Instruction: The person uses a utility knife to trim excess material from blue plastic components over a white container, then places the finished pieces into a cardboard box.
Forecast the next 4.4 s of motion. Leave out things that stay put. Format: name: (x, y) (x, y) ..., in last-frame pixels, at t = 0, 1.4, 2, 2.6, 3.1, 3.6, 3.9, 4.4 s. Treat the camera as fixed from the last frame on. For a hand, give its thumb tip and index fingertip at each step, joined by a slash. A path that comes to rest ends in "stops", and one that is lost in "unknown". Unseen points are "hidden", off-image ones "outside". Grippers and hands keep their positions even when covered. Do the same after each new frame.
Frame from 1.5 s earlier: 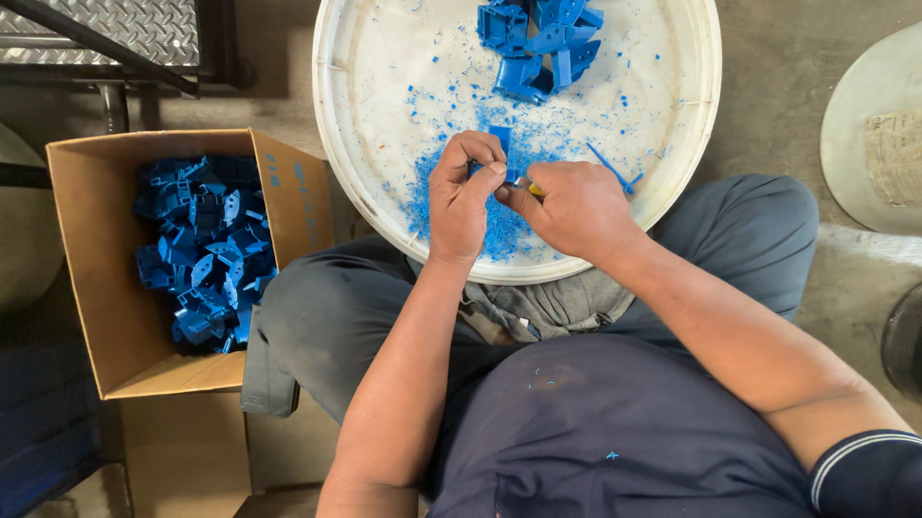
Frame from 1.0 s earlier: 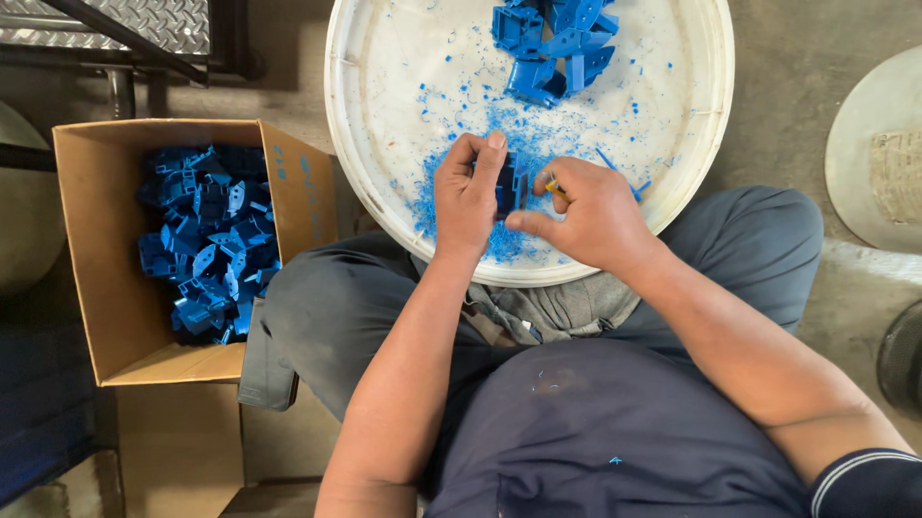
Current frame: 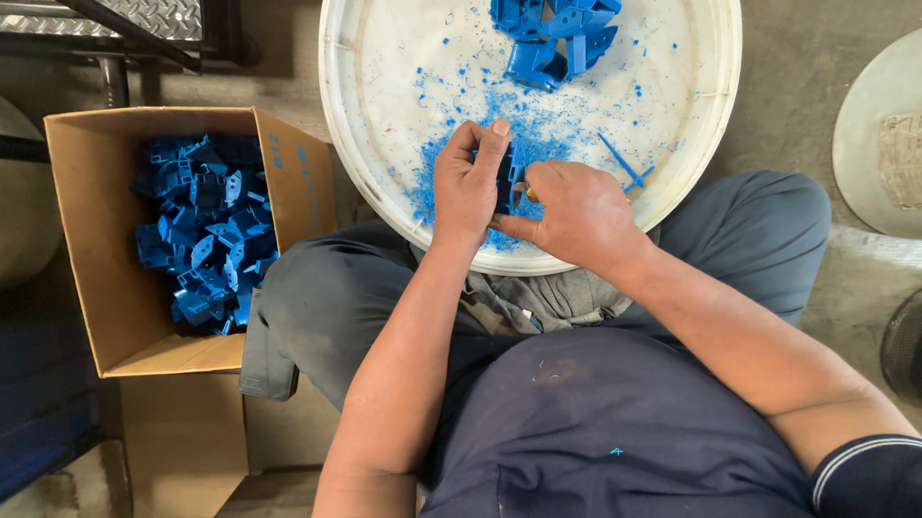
left hand: (501, 125)/(496, 157) (489, 124)/(491, 154) (476, 114)/(490, 143) (494, 121)/(489, 142) stops

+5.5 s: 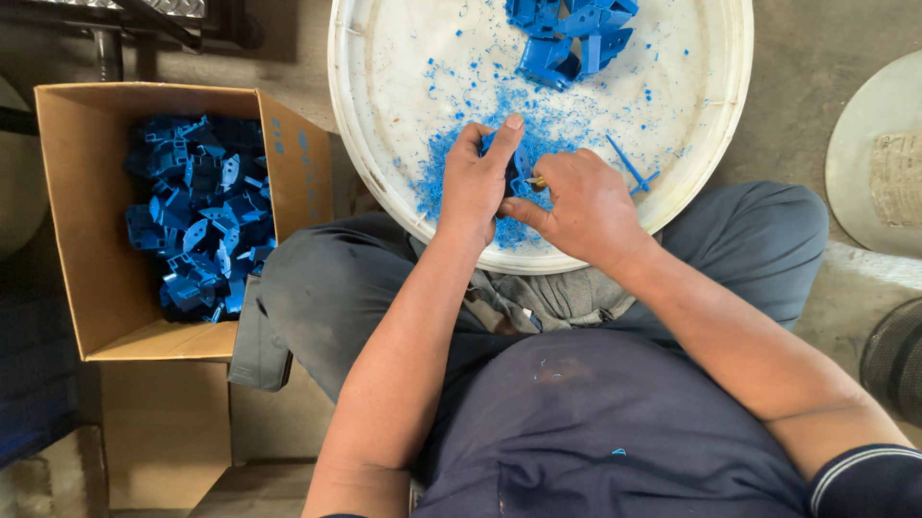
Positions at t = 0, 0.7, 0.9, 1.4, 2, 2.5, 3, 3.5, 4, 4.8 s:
blue plastic component: (516, 173) (513, 164) (517, 159) (519, 155) (513, 169) (516, 170) (520, 163) (516, 168) (519, 171) (536, 172)
yellow utility knife: (539, 180) (550, 184) (552, 177) (546, 183) (541, 139) (538, 164) (569, 174) (553, 179) (550, 195) (575, 191)
left hand: (513, 119)/(504, 145) (500, 113)/(492, 132) (500, 116)/(491, 132) (504, 120)/(495, 134) (492, 114)/(499, 139) (502, 117)/(503, 143) (502, 127)/(506, 126) (476, 118)/(501, 133) (485, 126)/(506, 142) (506, 139)/(512, 130)
right hand: (504, 213)/(542, 186) (512, 209)/(547, 201) (510, 193)/(550, 192) (514, 185)/(551, 203) (548, 134)/(566, 134) (538, 173)/(556, 172) (523, 196)/(550, 158) (515, 211)/(545, 178) (516, 215)/(563, 210) (537, 220)/(559, 184)

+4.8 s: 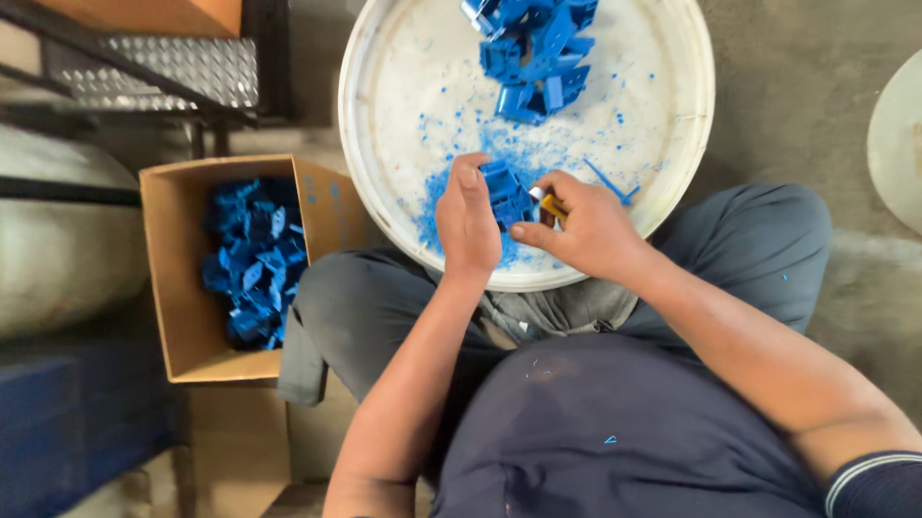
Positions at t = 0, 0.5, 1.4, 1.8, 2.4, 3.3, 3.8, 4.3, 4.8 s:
blue plastic component: (506, 194) (527, 188) (480, 175) (502, 181) (502, 185) (509, 190) (505, 189) (504, 189) (517, 178)
yellow utility knife: (553, 207) (563, 185) (551, 225) (538, 210) (534, 218) (542, 223) (541, 230) (541, 228) (565, 190)
left hand: (465, 170)/(487, 159) (507, 176)/(482, 154) (462, 153)/(463, 157) (490, 158)/(479, 155) (489, 160)/(477, 154) (493, 164)/(486, 157) (490, 162)/(481, 152) (487, 162)/(480, 155) (501, 159)/(499, 140)
right hand: (517, 237)/(540, 202) (547, 196)/(545, 209) (576, 251)/(551, 208) (559, 235)/(530, 195) (552, 241)/(532, 205) (561, 242)/(542, 209) (557, 250)/(546, 218) (558, 250)/(544, 215) (572, 215)/(567, 171)

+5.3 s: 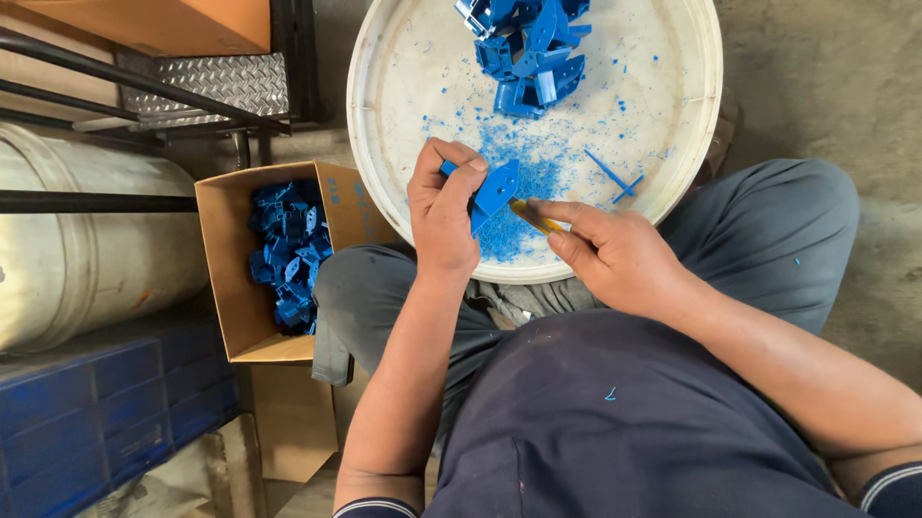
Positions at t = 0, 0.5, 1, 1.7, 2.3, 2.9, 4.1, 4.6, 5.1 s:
blue plastic component: (493, 191) (496, 194) (492, 195) (502, 195) (493, 189) (528, 192) (514, 209) (514, 206) (511, 202)
yellow utility knife: (534, 217) (535, 219) (534, 229) (527, 212) (536, 213) (560, 155) (544, 219) (542, 219) (541, 212)
left hand: (476, 169)/(468, 171) (478, 172)/(468, 178) (474, 172)/(464, 179) (484, 172)/(475, 178) (475, 167)/(465, 175) (503, 185)/(519, 164) (531, 245)/(533, 197) (542, 238)/(533, 192) (550, 227)/(529, 185)
right hand: (555, 242)/(536, 205) (553, 241)/(535, 204) (552, 256)/(533, 216) (557, 244)/(529, 211) (560, 243)/(542, 212) (553, 184)/(558, 194) (558, 229)/(558, 210) (557, 229)/(555, 208) (559, 222)/(553, 200)

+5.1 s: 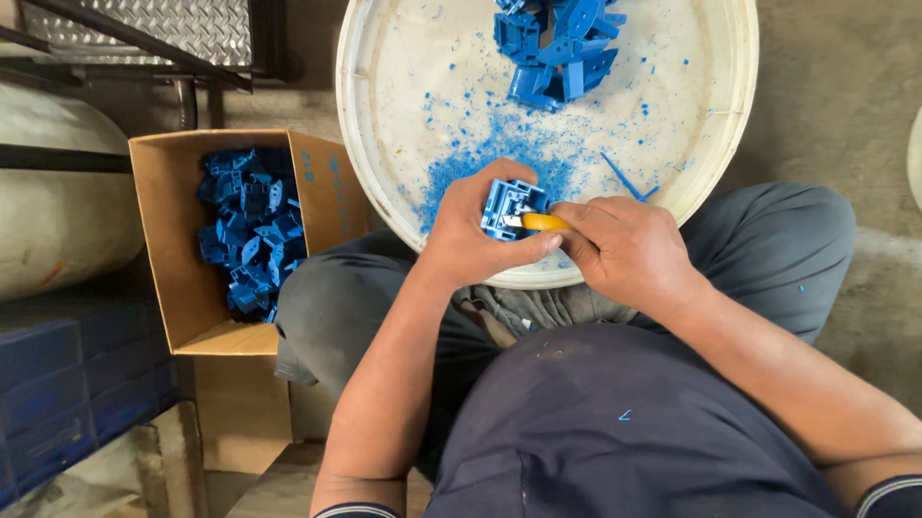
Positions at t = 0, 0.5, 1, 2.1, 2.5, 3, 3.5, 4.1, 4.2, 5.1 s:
yellow utility knife: (543, 222) (544, 202) (563, 221) (559, 220) (561, 215) (566, 211) (559, 214) stops
left hand: (556, 244)/(534, 193) (569, 220)/(524, 176) (558, 249)/(535, 187) (559, 248)/(537, 189) (564, 237)/(540, 187) (550, 228)/(530, 177) (543, 229)/(539, 183) (542, 231)/(542, 188) stops
right hand: (562, 235)/(558, 211) (572, 221)/(562, 195) (574, 234)/(570, 217) (569, 233)/(569, 215) (572, 229)/(571, 210) (579, 218)/(577, 215) (573, 217)/(578, 219) stops

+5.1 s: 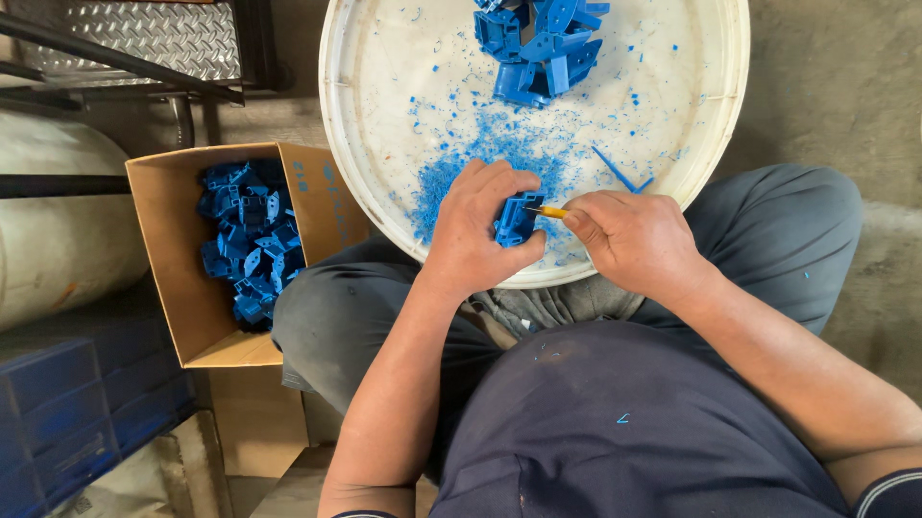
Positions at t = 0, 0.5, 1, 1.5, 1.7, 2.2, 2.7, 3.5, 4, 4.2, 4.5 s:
blue plastic component: (516, 219) (517, 223) (515, 207) (522, 207) (524, 211) (525, 213) (513, 197) (517, 202) stops
left hand: (536, 235)/(534, 191) (534, 240)/(536, 197) (552, 225)/(526, 179) (565, 223)/(528, 172) (564, 225)/(527, 172) (562, 227)/(532, 179) (562, 216)/(530, 172) (565, 228)/(534, 179) stops
right hand: (565, 216)/(574, 217) (562, 221)/(569, 223) (560, 217)/(552, 179) (568, 202)/(572, 209) (568, 206)/(569, 215) (569, 214)/(563, 217) (567, 211)/(556, 198) (574, 220)/(557, 192) (578, 220)/(559, 193) (577, 220)/(560, 194) (568, 213)/(564, 200)

